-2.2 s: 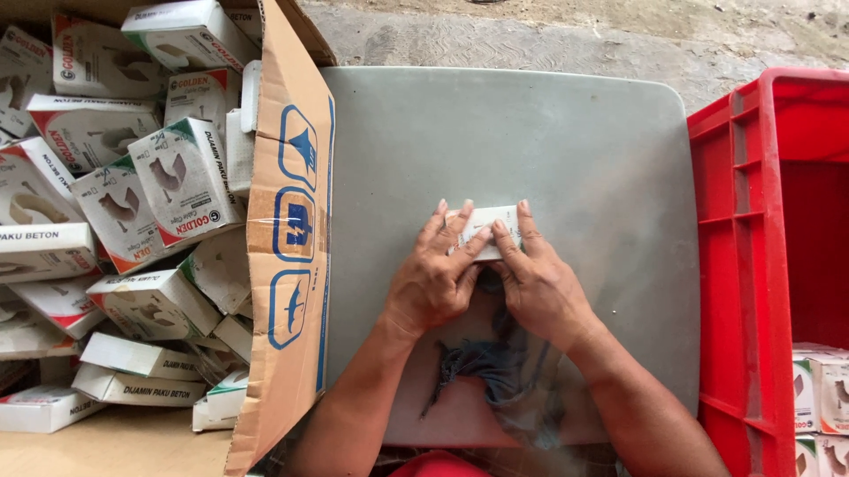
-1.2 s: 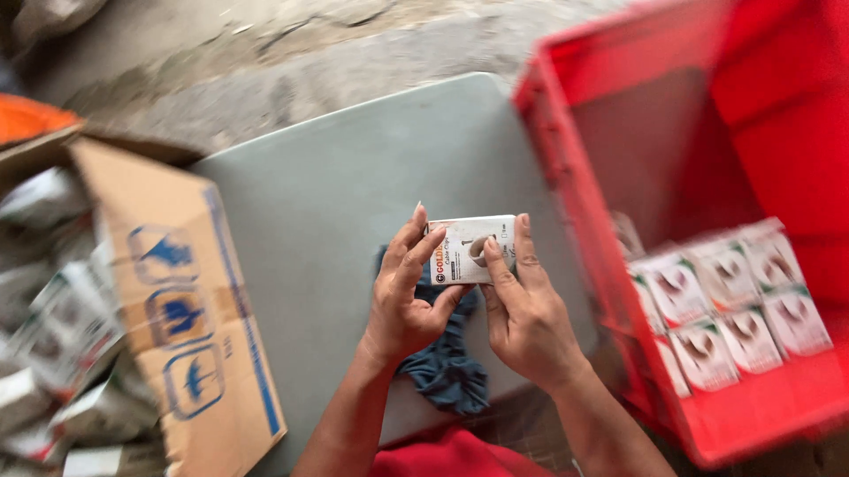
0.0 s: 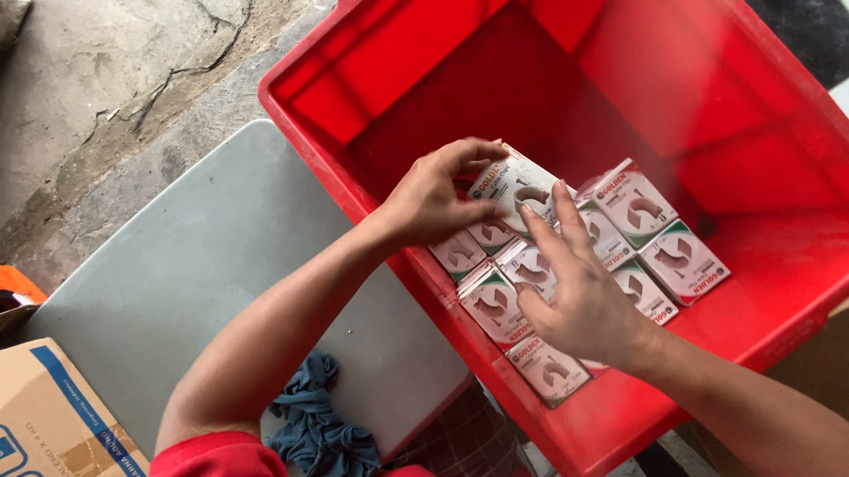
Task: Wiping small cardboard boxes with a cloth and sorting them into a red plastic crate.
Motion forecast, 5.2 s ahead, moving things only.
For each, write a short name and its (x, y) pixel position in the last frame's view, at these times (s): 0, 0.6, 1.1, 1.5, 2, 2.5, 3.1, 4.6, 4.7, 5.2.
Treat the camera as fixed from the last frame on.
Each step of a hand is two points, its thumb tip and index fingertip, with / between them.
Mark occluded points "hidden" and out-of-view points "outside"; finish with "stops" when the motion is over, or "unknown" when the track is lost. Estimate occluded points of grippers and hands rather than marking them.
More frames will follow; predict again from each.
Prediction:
small white cable clip box: (520, 191) (526, 163) (530, 169) (525, 179) (525, 184) (523, 186) (523, 186) hidden hidden hidden
left hand: (505, 214)/(505, 154) (514, 176)/(515, 134) (516, 185)/(518, 155) (498, 201)/(517, 178) (508, 220)/(519, 174) (507, 218)/(520, 175) (508, 221)/(498, 202) outside outside outside
right hand: (526, 290)/(527, 206) (550, 198)/(543, 151) (554, 190)/(538, 176) (539, 220)/(542, 218) (534, 204)/(555, 214) (547, 211)/(556, 219) (561, 208)/(531, 196) outside outside outside

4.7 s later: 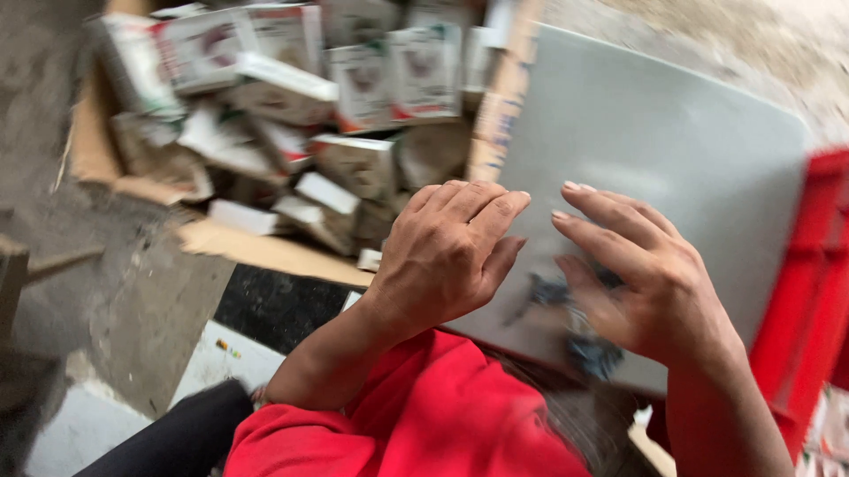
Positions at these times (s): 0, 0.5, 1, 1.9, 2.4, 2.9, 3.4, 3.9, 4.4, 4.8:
small white cable clip box: (356, 166) (356, 166) (419, 142) (415, 126) (682, 227) (732, 291) (688, 235) (689, 237) stops
blue cloth rag: (577, 318) (577, 318) (577, 318) (577, 318) (577, 318) (577, 318) (625, 332) (630, 324) (634, 324) (623, 328)
left hand: (517, 237)/(523, 197) (435, 204)/(420, 135) (437, 201)/(411, 107) (425, 206)/(390, 110) (592, 267)/(648, 231) (658, 303)/(707, 257) (635, 255)/(661, 195) (637, 266)/(666, 213) (642, 269)/(667, 218) (651, 270)/(663, 219)
right hand: (565, 252)/(558, 225) (482, 206)/(472, 169) (459, 216)/(468, 120) (486, 161)/(491, 143) (695, 257)/(696, 240) (730, 289)/(721, 270) (695, 293)/(698, 274) (693, 255)/(692, 234) (683, 263)/(693, 239) (673, 257)/(683, 240)

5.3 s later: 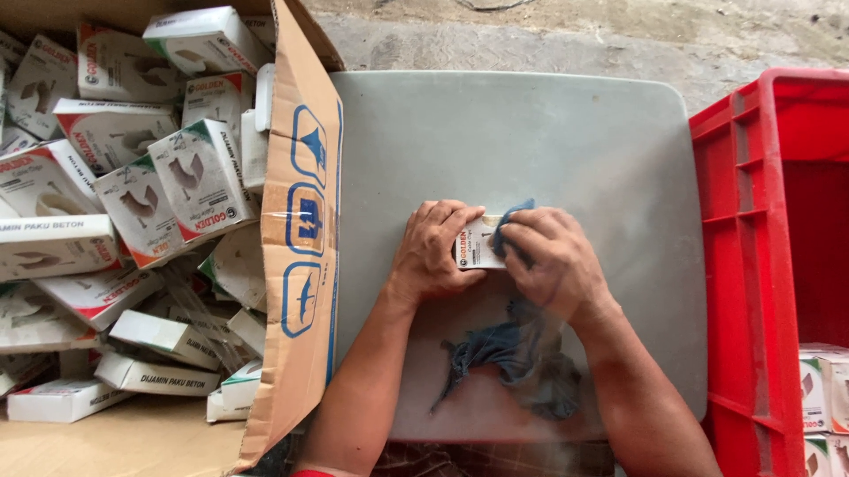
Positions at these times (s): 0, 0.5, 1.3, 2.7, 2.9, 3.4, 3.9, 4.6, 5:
small white cable clip box: (490, 242) (495, 243) (495, 242) (500, 240) (502, 245) stops
left hand: (490, 276)/(481, 210) (489, 272)/(486, 203) (490, 272)/(481, 206) (482, 270)/(478, 203) (482, 278)/(483, 211) (478, 273)/(466, 183) (478, 288)/(493, 216) (478, 282)/(493, 219) (478, 281)/(490, 208)
right hand: (498, 251)/(498, 230) (502, 250)/(491, 228) (504, 251)/(507, 227) (493, 250)/(490, 233) (503, 249)/(502, 236) (475, 268)/(468, 254) (492, 293)/(478, 286) (527, 255)/(521, 247) (522, 250)/(516, 238)

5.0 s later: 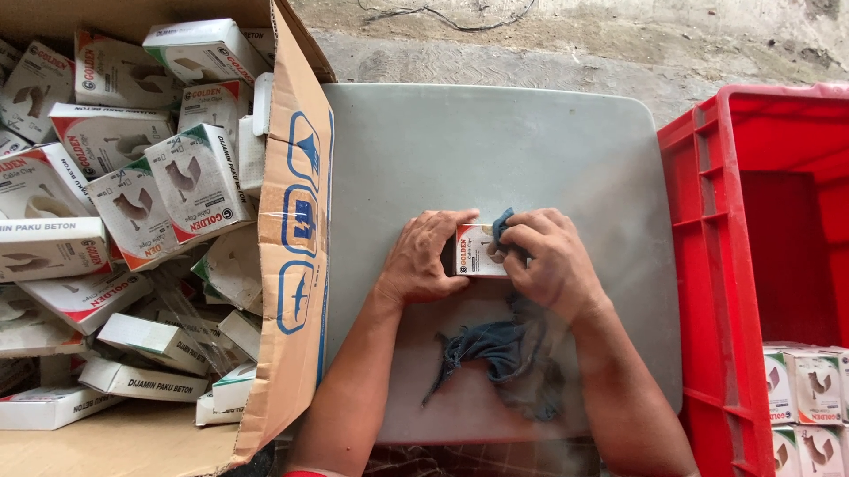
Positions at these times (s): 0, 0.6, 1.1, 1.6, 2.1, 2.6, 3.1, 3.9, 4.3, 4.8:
left hand: (465, 282)/(475, 212) (471, 274)/(465, 195) (464, 281)/(480, 218) (472, 283)/(479, 222) (475, 283)/(478, 222) (473, 275)/(463, 194) (472, 280)/(474, 211) (469, 285)/(477, 222) (470, 283)/(479, 220) (464, 270)/(468, 202)
right hand: (506, 252)/(500, 241) (474, 275)/(461, 272) (496, 296)/(488, 296) (509, 278)/(502, 275) (507, 258)/(500, 250) (477, 272)/(457, 263) (483, 287)/(460, 285) (515, 281)/(503, 273) (497, 253)/(488, 240) (475, 272)/(450, 266)

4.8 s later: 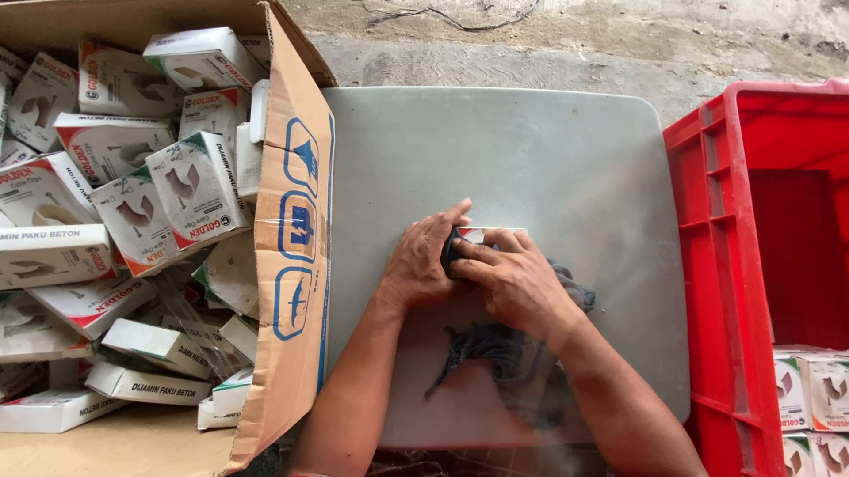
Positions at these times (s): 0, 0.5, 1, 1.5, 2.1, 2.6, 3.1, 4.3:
left hand: (465, 273)/(468, 205) (468, 287)/(476, 222) (478, 280)/(469, 203) (464, 271)/(472, 215) (467, 289)/(469, 233) (472, 288)/(469, 231) (465, 285)/(469, 230) (470, 286)/(474, 221)
right hand: (475, 276)/(450, 270) (505, 286)/(499, 278) (476, 257)/(464, 245) (472, 285)/(447, 279) (505, 276)/(493, 266) (511, 287)/(497, 275) (497, 252)/(486, 237) (507, 295)/(490, 291)

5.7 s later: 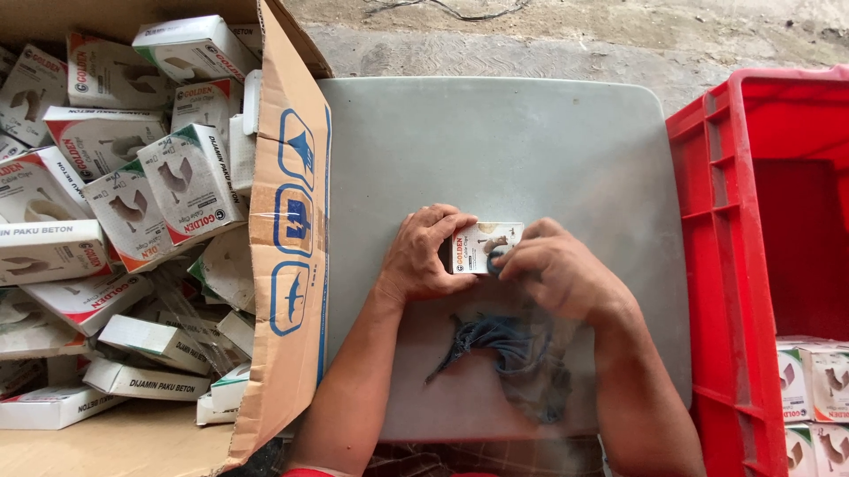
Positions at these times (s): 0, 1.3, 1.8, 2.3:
right hand: (516, 282)/(503, 281) (497, 285)/(493, 290) (471, 270)/(442, 260) (495, 250)/(486, 240)

